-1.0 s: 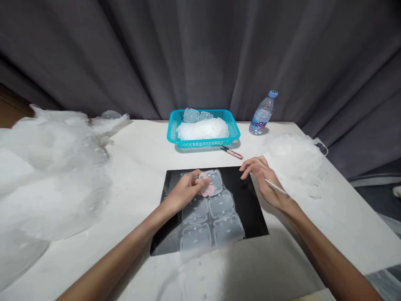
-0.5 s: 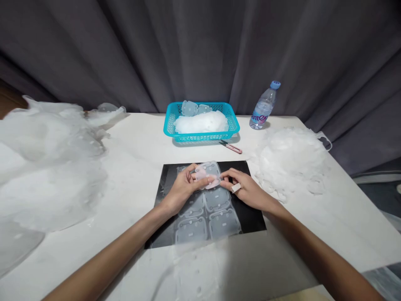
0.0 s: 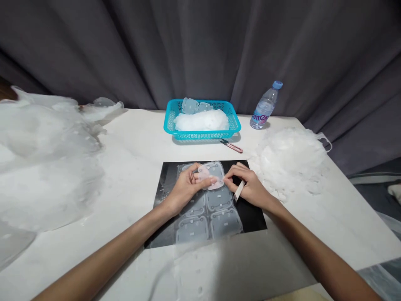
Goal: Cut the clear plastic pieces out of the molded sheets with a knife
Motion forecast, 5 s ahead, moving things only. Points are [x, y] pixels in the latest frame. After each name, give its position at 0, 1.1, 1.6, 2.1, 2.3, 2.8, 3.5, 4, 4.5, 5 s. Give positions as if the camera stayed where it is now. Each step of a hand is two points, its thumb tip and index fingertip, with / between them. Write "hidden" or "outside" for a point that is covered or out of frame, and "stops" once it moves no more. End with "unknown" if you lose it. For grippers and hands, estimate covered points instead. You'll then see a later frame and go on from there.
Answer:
white-handled craft knife: [239, 191] [242, 187] [243, 190] [228, 191] [242, 186] [239, 192] [224, 174] [229, 174] [222, 174] [242, 189]
small stack of clear plastic pieces: [209, 176] [211, 178] [210, 178] [210, 178] [212, 178] [211, 179] [215, 189] [212, 188] [219, 190] [213, 180]
left hand: [219, 180]/[208, 175] [222, 178]/[214, 173] [220, 177]/[215, 174] [220, 179]/[215, 177] [219, 177]/[217, 176] [220, 179]/[218, 179] [219, 184]/[214, 194] [214, 178]/[213, 183] [218, 191]/[216, 196] [214, 181]/[214, 180]
right hand: [224, 180]/[226, 185] [224, 180]/[224, 182] [225, 181]/[225, 182] [225, 177]/[223, 179] [227, 174]/[224, 178] [222, 180]/[222, 182] [216, 173]/[215, 175] [217, 176]/[218, 179] [222, 167]/[221, 171] [224, 182]/[223, 181]

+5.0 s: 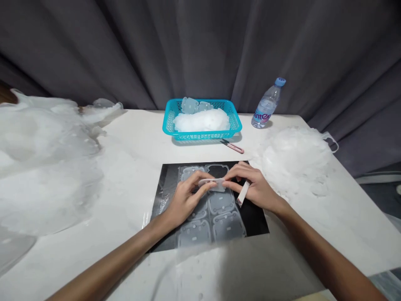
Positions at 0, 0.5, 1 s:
white-handled craft knife: [243, 193] [243, 196] [221, 129]
small stack of clear plastic pieces: [213, 183] [212, 185] [199, 125]
left hand: [214, 185]/[214, 183] [214, 187]/[214, 184] [193, 200]/[194, 181]
right hand: [224, 185]/[223, 185] [224, 185]/[219, 181] [212, 122]/[212, 126]

